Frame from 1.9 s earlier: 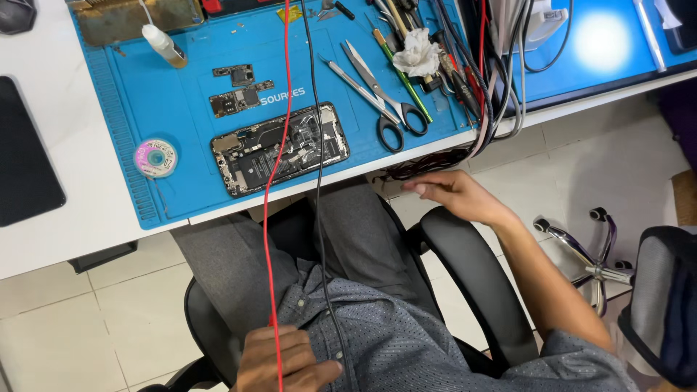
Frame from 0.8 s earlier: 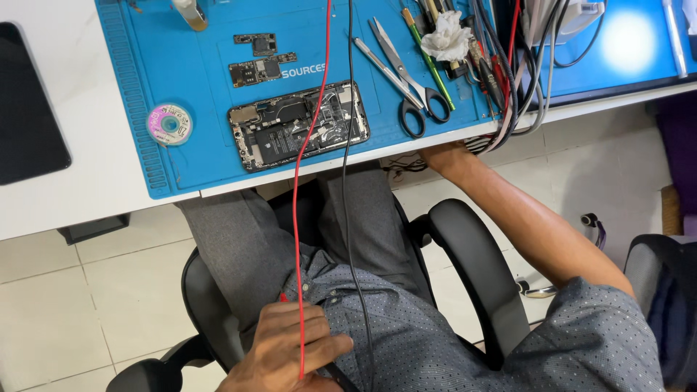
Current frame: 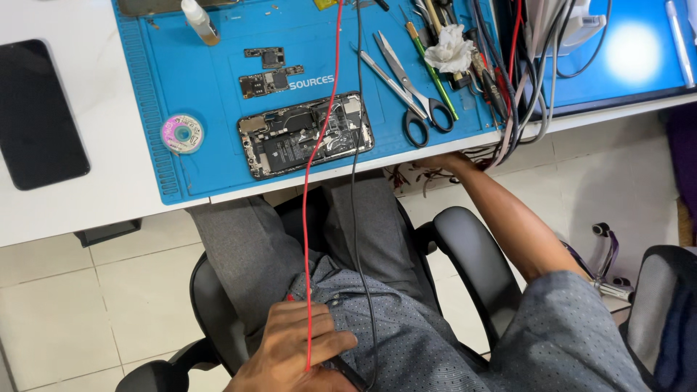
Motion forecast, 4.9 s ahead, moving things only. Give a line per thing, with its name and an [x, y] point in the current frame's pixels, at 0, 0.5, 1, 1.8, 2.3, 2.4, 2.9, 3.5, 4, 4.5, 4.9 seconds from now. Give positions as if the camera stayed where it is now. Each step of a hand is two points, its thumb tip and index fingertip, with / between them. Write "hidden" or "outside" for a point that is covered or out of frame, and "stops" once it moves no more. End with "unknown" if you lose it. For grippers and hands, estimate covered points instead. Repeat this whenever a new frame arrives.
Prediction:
red multimeter probe: [298, 330] [285, 327] [270, 323] [275, 323] [275, 323] [275, 322] [275, 323] [271, 325] [268, 328] [288, 323] [294, 315]
black multimeter probe: [344, 369] [309, 337] [295, 325] [301, 323] [300, 323] [300, 323] [299, 323] [296, 323] [293, 327] [314, 313] [290, 286]
bundle of red power leads: [433, 169] [426, 229] [385, 217] [389, 214] [388, 213] [389, 212] [383, 216] [389, 209] [447, 172] [394, 195] [394, 195]
red alligator clip: hidden hidden hidden hidden hidden hidden [395, 243] [377, 200] [396, 225] [427, 268] [363, 264]
black alligator clip: hidden hidden hidden hidden hidden hidden hidden [382, 211] [395, 229] [417, 259] [349, 273]
left hand: outside/[351, 342] [336, 309]/[338, 312] [313, 295]/[319, 297] [318, 293]/[320, 298] [317, 294]/[320, 299] [318, 293]/[319, 299] [318, 293]/[318, 300] [314, 294]/[314, 300] [313, 296]/[309, 305] [331, 293]/[332, 276] [297, 285]/[330, 253]
right hand: [435, 145]/[423, 143] [460, 232]/[441, 232] [404, 230]/[397, 201] [375, 244]/[375, 241] [397, 242]/[391, 233] [395, 250]/[383, 237] [420, 242]/[419, 239] [392, 206]/[399, 209] [463, 154]/[464, 152] [432, 267]/[425, 261] [360, 287]/[351, 262]

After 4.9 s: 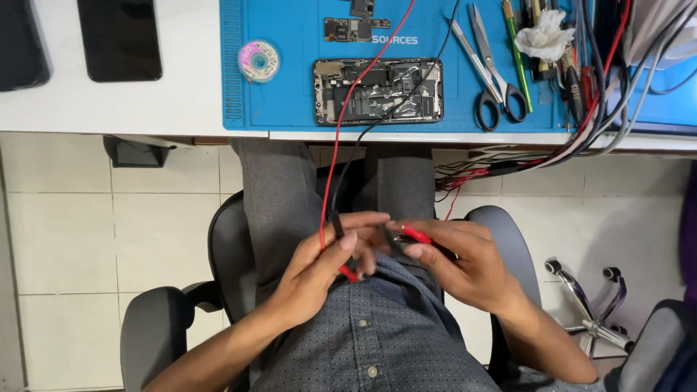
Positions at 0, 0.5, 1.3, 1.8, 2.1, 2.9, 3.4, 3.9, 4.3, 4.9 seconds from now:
red multimeter probe: [340, 266] [345, 234] [364, 238] [358, 226] [359, 219] [366, 218] [375, 221] [371, 221] stops
black multimeter probe: [342, 237] [329, 195] [366, 212] [354, 192] [354, 187] [368, 191] stops
red alligator clip: [415, 234] [395, 246] [392, 244] [421, 251] [396, 244] [389, 231] [383, 233] stops
black alligator clip: [399, 240] [386, 239] [389, 227] [392, 216] [393, 211] [406, 203] hidden hidden hidden hidden
left hand: [352, 237]/[384, 216] [337, 198]/[373, 179] [387, 226]/[414, 215] [378, 197]/[403, 194] [376, 190]/[404, 185] [391, 194]/[415, 192] [400, 199]/[422, 197] [399, 200]/[420, 198] stops
right hand: [409, 255]/[401, 231] [394, 253]/[385, 232] [397, 248]/[391, 239] [406, 235]/[408, 214] [392, 243]/[396, 228] [387, 243]/[385, 215] [385, 239]/[394, 244] [388, 245]/[382, 217] [387, 239]/[386, 225] [388, 243]/[379, 222]

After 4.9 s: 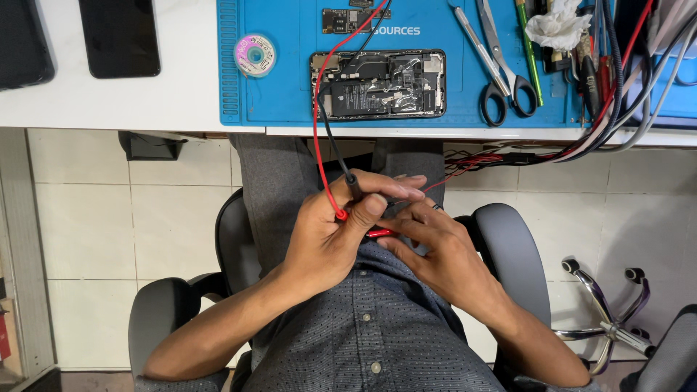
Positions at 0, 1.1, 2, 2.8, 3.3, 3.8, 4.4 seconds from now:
red multimeter probe: [353, 222] [356, 221] [352, 218] [354, 221] [353, 220] [361, 224] [332, 228]
black multimeter probe: [356, 192] [358, 192] [352, 188] [357, 188] [355, 186] [435, 172] [509, 188]
red alligator clip: [379, 233] [379, 227] [376, 226] [377, 228] [379, 227] [385, 217] [391, 209]
left hand: [381, 199]/[404, 197] [382, 199]/[407, 196] [376, 195]/[402, 192] [382, 196]/[407, 196] [381, 198]/[409, 194] [389, 221]/[408, 166] [354, 236]/[344, 210]
right hand: [384, 242]/[376, 220] [385, 234]/[378, 221] [383, 235]/[382, 225] [380, 234]/[381, 235] [386, 239]/[394, 220] [399, 209]/[402, 197] [422, 198]/[435, 187]

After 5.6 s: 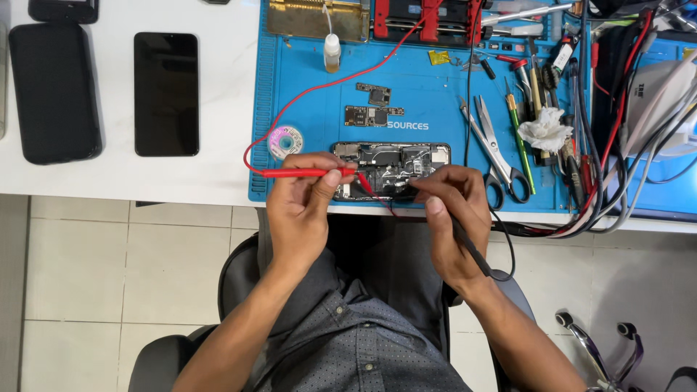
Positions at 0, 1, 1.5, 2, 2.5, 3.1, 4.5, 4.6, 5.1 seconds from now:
red multimeter probe: [308, 173] [337, 135] [335, 134] [343, 213] [362, 213] [370, 211] [371, 216] stops
black multimeter probe: [460, 234] [454, 215] [444, 196] [435, 132] [423, 127] stops
red alligator clip: [365, 184] [374, 158] [374, 155] [384, 176] [388, 168] stops
black alligator clip: [404, 194] [395, 190] [390, 181] [397, 169] [391, 166] stops
left hand: [336, 171]/[333, 165] [357, 142]/[357, 127] [352, 149]/[335, 124] [354, 208]/[352, 199] [363, 197]/[369, 194] [377, 191]/[376, 195] stops
right hand: [438, 194]/[413, 182] [408, 192]/[414, 182] [398, 180]/[402, 169] [398, 155]/[400, 151] [390, 152]/[391, 152] stops

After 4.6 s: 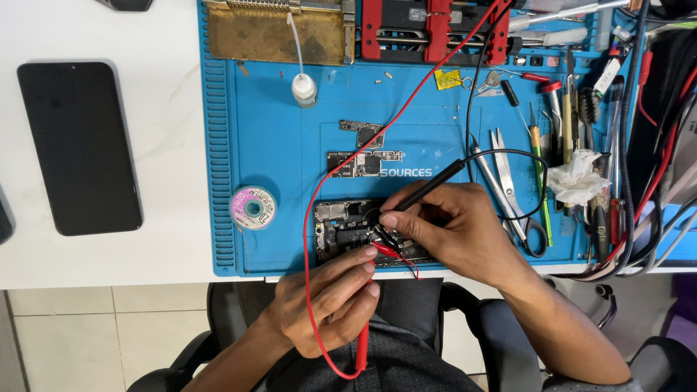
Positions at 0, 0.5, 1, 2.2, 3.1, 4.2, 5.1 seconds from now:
red multimeter probe: [365, 321] [366, 320] [368, 317] [366, 327] [314, 244] [315, 233] [320, 294]
black multimeter probe: [427, 187] [426, 187] [425, 188] [432, 199] [450, 251] [444, 252] [462, 227]
red alligator clip: [387, 250] [387, 251] [393, 252] [392, 267] [380, 258] [380, 252] [382, 263]
black alligator clip: [387, 237] [387, 237] [390, 238] [388, 243] [389, 252] [392, 253] [395, 250]
left hand: [372, 287]/[374, 293] [370, 288]/[376, 293] [373, 286]/[375, 291] [375, 300]/[379, 300] [334, 245]/[321, 233] [336, 237]/[319, 221] [345, 280]/[329, 286]
right hand: [384, 219]/[384, 216] [383, 219]/[385, 216] [384, 219]/[385, 215] [386, 223]/[385, 214] [401, 244]/[396, 232] [399, 243]/[394, 236] [417, 234]/[412, 224]

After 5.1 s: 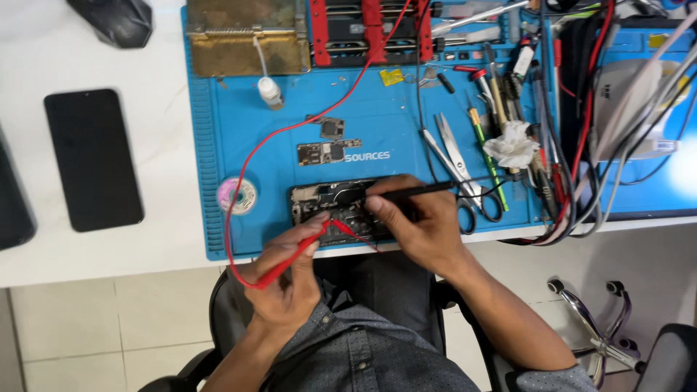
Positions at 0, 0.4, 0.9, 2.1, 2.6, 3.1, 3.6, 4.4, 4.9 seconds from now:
red multimeter probe: [291, 257] [321, 272] [319, 269] stops
black multimeter probe: [409, 192] [390, 175] [385, 179] [386, 181] [385, 184] [448, 311] [392, 308] [382, 161] [381, 164]
black alligator clip: [355, 217] [356, 216] [353, 214] [352, 216] [353, 217] hidden hidden [338, 199] [339, 202]
left hand: [314, 248]/[296, 245] [334, 254]/[334, 254] [333, 249]/[330, 247] [332, 248]/[332, 247] [330, 247]/[329, 250] [324, 249]/[329, 249] [328, 247]/[327, 253] [332, 245]/[328, 246] [333, 242]/[331, 245]
right hand: [371, 201]/[369, 196] [353, 191]/[351, 191] [349, 192]/[346, 189] [348, 194]/[347, 194] [350, 200]/[351, 202] [391, 291]/[386, 278] [376, 298]/[382, 290] [345, 187]/[351, 187] [347, 189]/[352, 188]

